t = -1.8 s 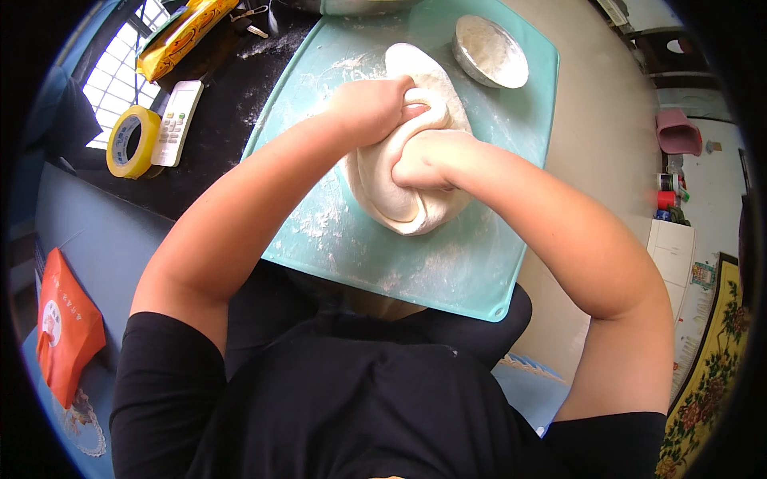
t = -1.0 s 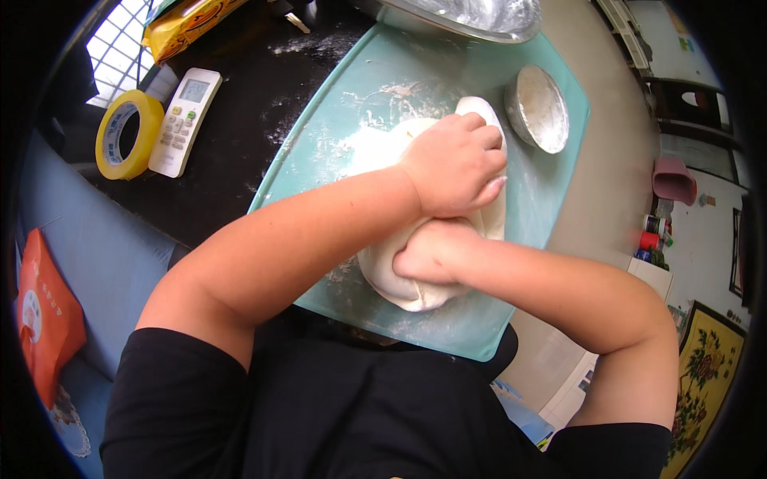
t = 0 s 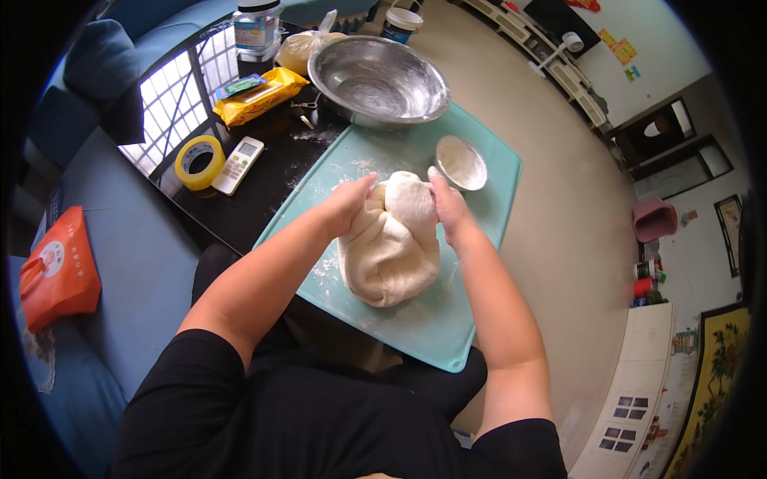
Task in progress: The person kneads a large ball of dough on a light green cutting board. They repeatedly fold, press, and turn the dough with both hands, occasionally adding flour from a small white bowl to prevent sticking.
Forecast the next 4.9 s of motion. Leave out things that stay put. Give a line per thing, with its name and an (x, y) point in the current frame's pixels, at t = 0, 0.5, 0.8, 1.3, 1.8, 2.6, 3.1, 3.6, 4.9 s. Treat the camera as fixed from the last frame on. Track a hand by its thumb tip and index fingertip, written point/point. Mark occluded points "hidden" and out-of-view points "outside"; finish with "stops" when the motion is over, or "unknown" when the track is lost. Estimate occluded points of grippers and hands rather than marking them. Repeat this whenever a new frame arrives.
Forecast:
large ball of white dough: (389, 239) (391, 261) (383, 238) (391, 225) (386, 260) (383, 206) (384, 250) (392, 219) (394, 240)
left hand: (374, 177)/(381, 197) (391, 259)/(388, 238) (376, 184)/(373, 186) (387, 164)/(380, 166) (388, 277)/(394, 244) (394, 157)/(386, 159) (406, 254)/(408, 227) (415, 204)/(413, 184) (398, 249)/(398, 215)
right hand: (432, 168)/(418, 186) (393, 259)/(407, 230) (384, 179)/(392, 177) (395, 165)/(408, 168) (381, 280)/(403, 242) (399, 158)/(409, 162) (402, 254)/(418, 226) (408, 200)/(422, 186) (392, 251)/(417, 223)

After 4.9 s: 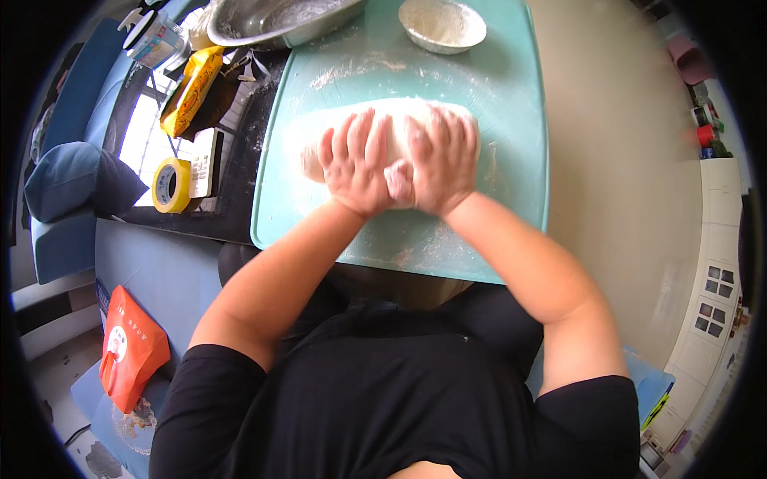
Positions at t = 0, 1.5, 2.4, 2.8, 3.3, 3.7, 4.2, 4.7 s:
large ball of white dough: (389, 150) (383, 170) (387, 123) (374, 189) (371, 184) (375, 184) stops
left hand: (402, 159)/(380, 117) (378, 171)/(363, 130) (376, 90)/(362, 77) (364, 230)/(352, 199) (336, 182)/(317, 150) (335, 197)/(312, 160) (343, 204)/(319, 163) (340, 193)/(315, 155)
right hand: (391, 166)/(408, 117) (383, 193)/(396, 147) (401, 99)/(417, 76) (416, 231)/(420, 196) (393, 209)/(400, 154) (397, 142)/(395, 131) (436, 29)/(437, 19) (356, 62)/(358, 63)

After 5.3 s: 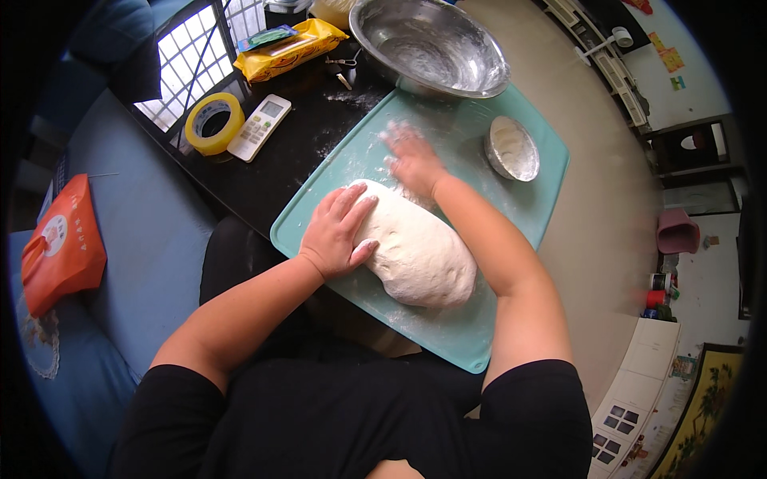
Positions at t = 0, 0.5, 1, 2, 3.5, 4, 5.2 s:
large ball of white dough: (405, 245) (413, 247) (404, 246) (451, 240) (453, 232) (459, 234) (444, 234)
left hand: (373, 242)/(372, 199) (372, 231)/(374, 192) (370, 220)/(349, 173) (453, 236)/(431, 241) (437, 239)/(431, 238) (470, 258)/(458, 249) (440, 281)/(438, 269)
right hand: (387, 164)/(384, 135) (464, 235)/(467, 209) (412, 290)/(449, 254) (458, 284)/(457, 289) (419, 302)/(424, 306) (399, 294)/(397, 293) (446, 228)/(454, 233)

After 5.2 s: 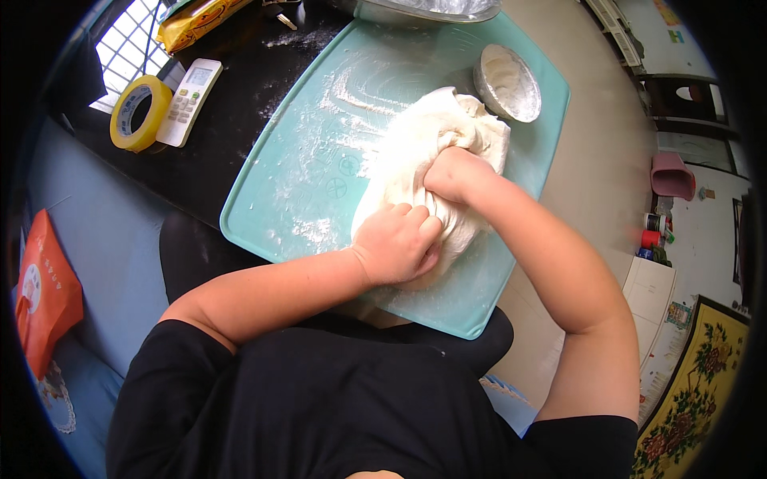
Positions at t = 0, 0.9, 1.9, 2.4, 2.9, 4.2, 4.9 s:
large ball of white dough: (429, 186) (422, 178) (406, 211) (401, 183) (397, 228) (402, 203) (417, 180)
left hand: (428, 245)/(425, 232) (429, 102)/(413, 91) (429, 144)/(425, 116) (439, 90)/(426, 81) (414, 206)/(417, 174) (438, 167)/(429, 145) (454, 132)/(453, 113)
right hand: (431, 177)/(440, 181) (493, 129)/(484, 126) (433, 142)/(446, 127) (447, 95)/(452, 97) (401, 201)/(428, 167) (436, 161)/(449, 152) (449, 135)/(464, 122)

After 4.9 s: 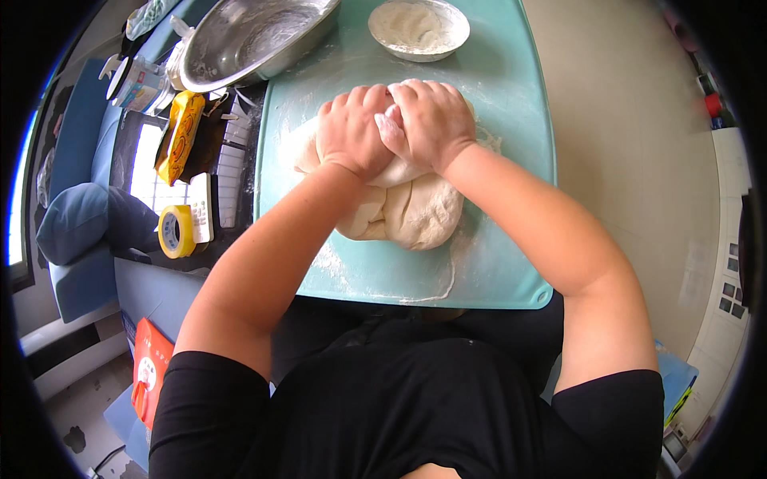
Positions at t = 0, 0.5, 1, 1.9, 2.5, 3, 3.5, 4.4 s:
large ball of white dough: (389, 174) (389, 158) (376, 227) (382, 195) (387, 135) (378, 176) (384, 185) (378, 175)
left hand: (395, 111)/(386, 94) (395, 89)/(375, 82) (415, 273)/(400, 237) (424, 231)/(420, 178) (393, 201)/(376, 198) (345, 187)/(354, 184) (452, 195)/(445, 168) (426, 153)/(432, 142)
right hand: (385, 118)/(397, 95) (383, 92)/(405, 92) (480, 196)/(492, 160) (429, 133)/(418, 131) (426, 134)/(440, 74) (409, 199)/(434, 166) (454, 246)/(462, 242) (377, 261)/(402, 239)

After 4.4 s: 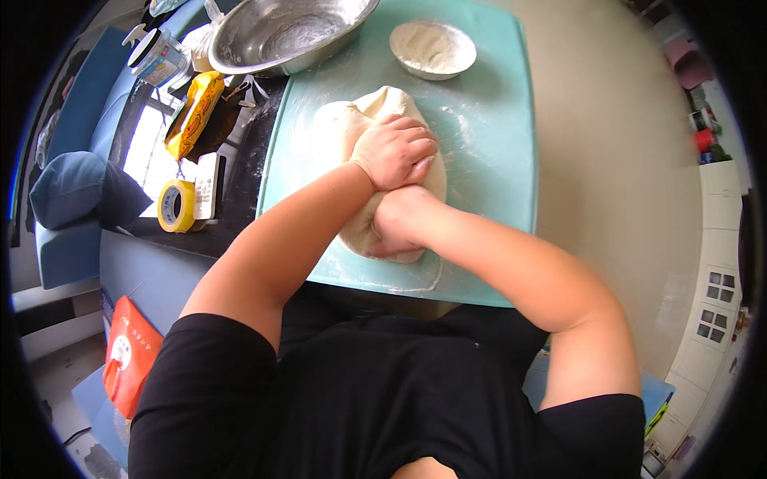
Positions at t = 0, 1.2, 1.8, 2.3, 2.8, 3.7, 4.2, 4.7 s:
large ball of white dough: (381, 174) (381, 173) (388, 176) (391, 177) (384, 174) (383, 172) (389, 171) (382, 206)
left hand: (426, 160)/(432, 150) (387, 189)/(386, 197) (398, 141)/(389, 148) (418, 126)/(405, 134) (383, 206)/(377, 210) (344, 162)/(350, 165) (342, 99)/(350, 111) (380, 186)/(364, 162)
right hand: (372, 252)/(395, 235) (385, 165)/(395, 169) (392, 230)/(402, 228) (379, 229)/(387, 228) (400, 162)/(406, 170) (396, 136)/(411, 140) (417, 82)/(414, 92) (384, 185)/(385, 148)

